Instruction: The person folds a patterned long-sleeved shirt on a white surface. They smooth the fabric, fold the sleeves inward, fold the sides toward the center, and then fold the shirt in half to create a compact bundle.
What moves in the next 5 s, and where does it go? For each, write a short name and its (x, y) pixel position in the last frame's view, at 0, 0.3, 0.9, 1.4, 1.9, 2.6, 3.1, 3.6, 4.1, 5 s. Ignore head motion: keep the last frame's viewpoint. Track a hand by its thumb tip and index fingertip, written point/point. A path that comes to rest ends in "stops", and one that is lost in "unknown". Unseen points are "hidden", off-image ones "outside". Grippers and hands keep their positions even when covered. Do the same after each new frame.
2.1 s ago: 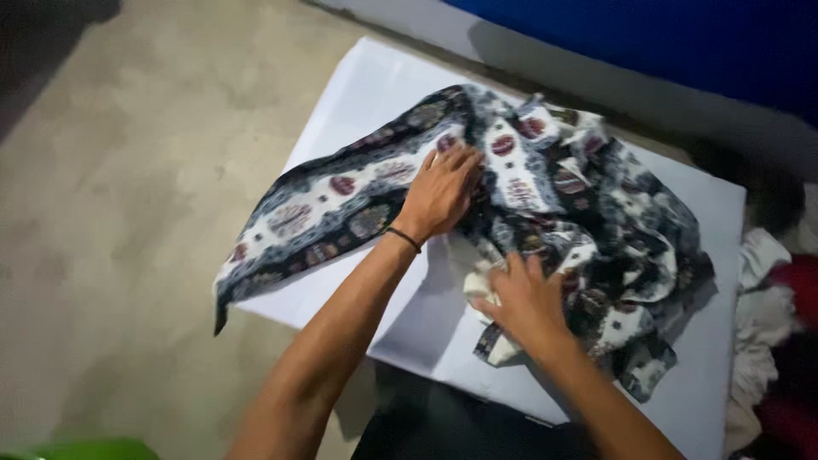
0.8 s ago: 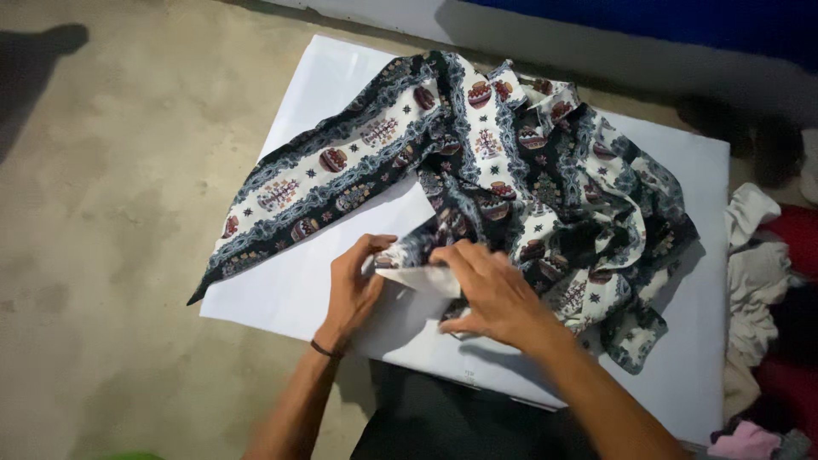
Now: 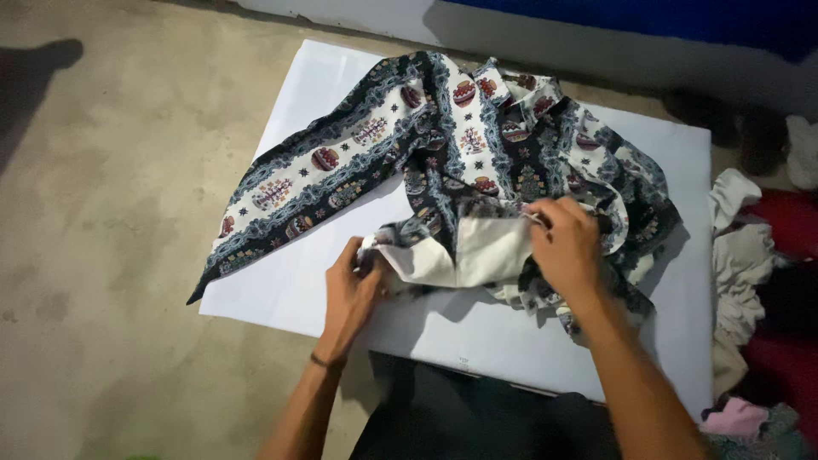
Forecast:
patterned long-sleeved shirt: (498, 185) (489, 195) (491, 199) (483, 205) (482, 206) (483, 198) (476, 193) (479, 186) (471, 180) (459, 169)
left hand: (381, 261)/(376, 248) (371, 308)/(358, 267) (402, 283)/(410, 246) (346, 312)/(343, 284) (483, 330)/(489, 266) (565, 261)/(565, 233) (592, 202)/(596, 177) (612, 196)/(598, 139) (610, 149)/(602, 119) (580, 156)/(563, 108)
right hand: (534, 227)/(527, 212) (522, 268)/(509, 242) (519, 238)/(538, 204) (534, 234)/(533, 223) (556, 302)/(586, 238) (619, 264)/(639, 239) (694, 223)/(750, 206) (686, 253)/(754, 170) (679, 177)/(684, 147) (648, 158)/(662, 128)

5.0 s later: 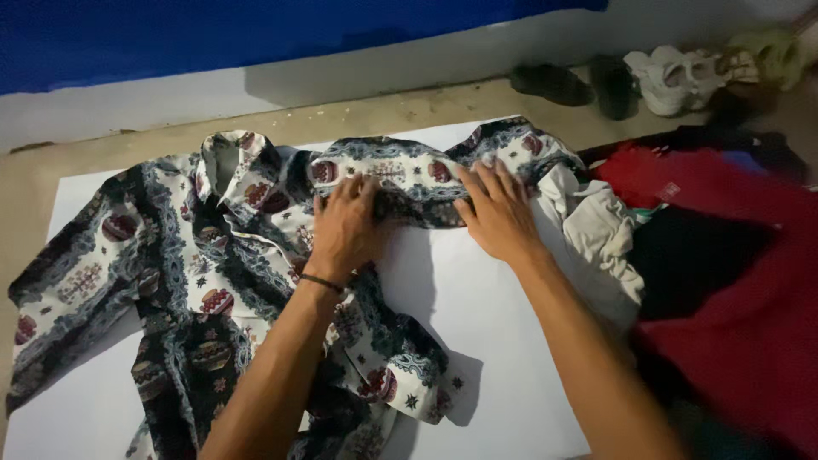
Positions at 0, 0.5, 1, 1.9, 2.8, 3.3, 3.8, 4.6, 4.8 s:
patterned long-sleeved shirt: (262, 294) (261, 297) (273, 312) (263, 352) (261, 383) (261, 358) (274, 328) (283, 325) (272, 349)
left hand: (397, 221)/(364, 173) (354, 237)/(353, 201) (360, 442)/(342, 401) outside outside (190, 439)/(151, 443) outside/(312, 452) (218, 443)/(208, 413) outside
right hand: (464, 200)/(464, 166) (408, 239)/(398, 209) (376, 236)/(379, 201) (445, 374)/(439, 348) (424, 432)/(443, 419) (398, 416)/(387, 367) (385, 412)/(392, 392) (441, 385)/(435, 346) (447, 374)/(445, 355)

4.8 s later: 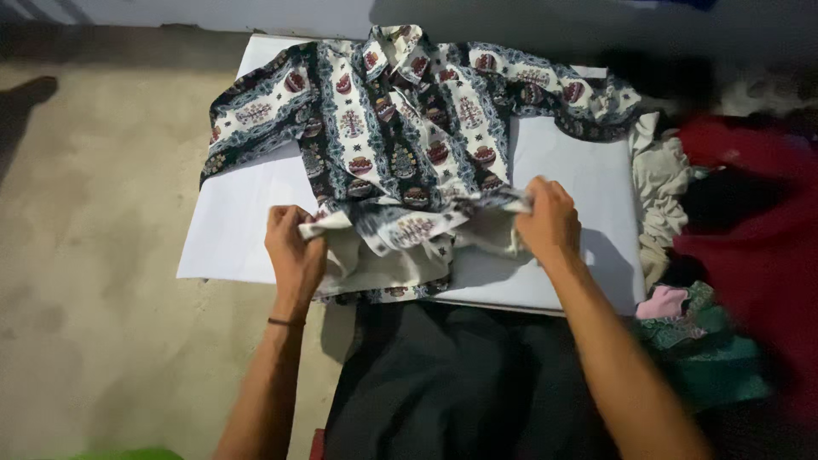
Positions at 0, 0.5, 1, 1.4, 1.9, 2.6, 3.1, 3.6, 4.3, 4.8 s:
patterned long-sleeved shirt: (409, 153) (408, 155) (404, 156) (406, 157) (406, 156) (408, 159) (410, 160) (412, 153) (405, 137) (394, 128)
left hand: (320, 234)/(315, 217) (388, 258)/(388, 225) (354, 262)/(348, 224) (366, 270)/(363, 227) (416, 277)/(407, 248) (377, 201)/(374, 174) (387, 198)/(358, 153) (341, 175)/(326, 138) (233, 151)/(245, 144) (151, 108)/(180, 95)
right hand: (522, 218)/(525, 201) (523, 235)/(492, 199) (543, 224)/(540, 189) (551, 245)/(532, 208) (480, 283)/(484, 231) (468, 224)/(464, 207) (449, 253)/(443, 204) (400, 211)/(395, 179) (280, 144)/(265, 115) (289, 139)/(289, 135)

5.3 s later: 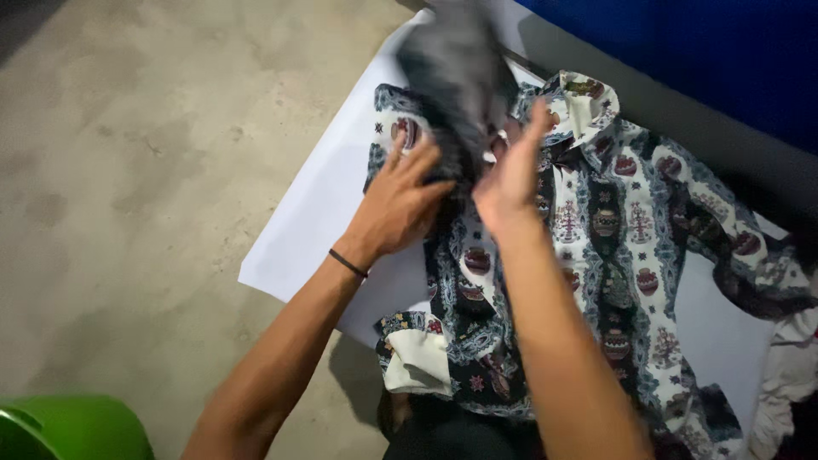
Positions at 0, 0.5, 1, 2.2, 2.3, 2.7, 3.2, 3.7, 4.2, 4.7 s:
patterned long-sleeved shirt: (556, 243) (548, 248) (546, 253) (552, 252) (558, 251) (533, 239) (532, 228) (544, 234) (539, 238) (535, 242)
left hand: (428, 206)/(450, 181) (434, 220)/(451, 192) (436, 220)/(424, 139) (502, 123)/(526, 91) (526, 128)/(554, 96) (535, 104)/(540, 93) (548, 89)/(558, 70) (451, 139)/(456, 115) (468, 196)/(478, 169) (520, 190)/(531, 147)
right hand: (538, 113)/(489, 109) (636, 174)/(567, 158) (621, 182)/(642, 142) (602, 123)/(608, 109) (600, 124)/(606, 112) (594, 117)/(591, 118) (592, 119)/(609, 84) (657, 162)/(690, 162) (691, 187)/(702, 184) (558, 185)/(564, 156)

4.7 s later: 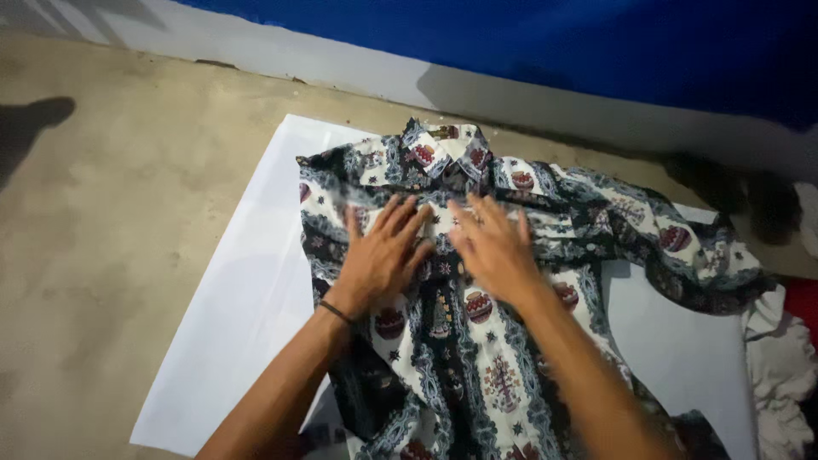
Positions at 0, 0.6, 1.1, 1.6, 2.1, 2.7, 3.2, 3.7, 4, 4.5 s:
patterned long-sleeved shirt: (454, 294) (462, 294) (446, 288) (459, 287) (444, 278) (457, 286) stops
left hand: (422, 250)/(421, 206) (456, 260)/(453, 203) (575, 280)/(575, 228) (642, 210)/(622, 166) (578, 227)/(580, 189) (490, 151)/(490, 164) (441, 231)/(431, 217) (353, 192)/(357, 196) (335, 194)/(326, 180) (338, 193)/(316, 175)
right hand: (460, 232)/(460, 203) (581, 237)/(587, 207) (689, 267)/(702, 252) (635, 197)/(650, 183) (532, 270)/(534, 246) (562, 265)/(576, 224) (554, 245)/(607, 205) (566, 247)/(619, 208) (588, 235)/(602, 203) (593, 234)/(582, 192)

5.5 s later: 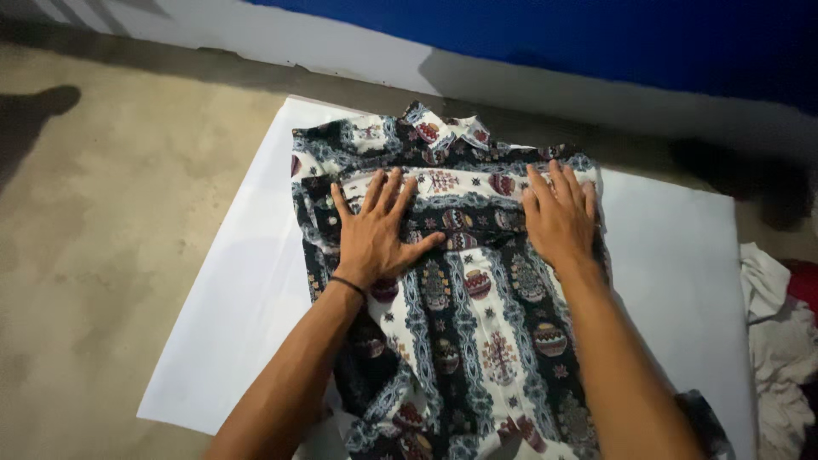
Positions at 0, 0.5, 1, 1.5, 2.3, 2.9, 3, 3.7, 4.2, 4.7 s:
patterned long-sleeved shirt: (463, 275) (458, 293) (469, 323) (466, 340) (462, 341) (464, 338) (465, 341) (468, 335) stops
left hand: (444, 240)/(412, 176) (430, 330)/(422, 276) outside/(367, 433) outside outside/(342, 436) outside outside (345, 375)/(329, 351) (352, 367)/(339, 345) (329, 354)/(329, 332)
right hand: (526, 194)/(532, 168) (478, 309)/(478, 274) outside/(417, 434) outside/(464, 431) outside outside/(488, 442) (462, 457)/(473, 438) outside/(488, 424) outside outside

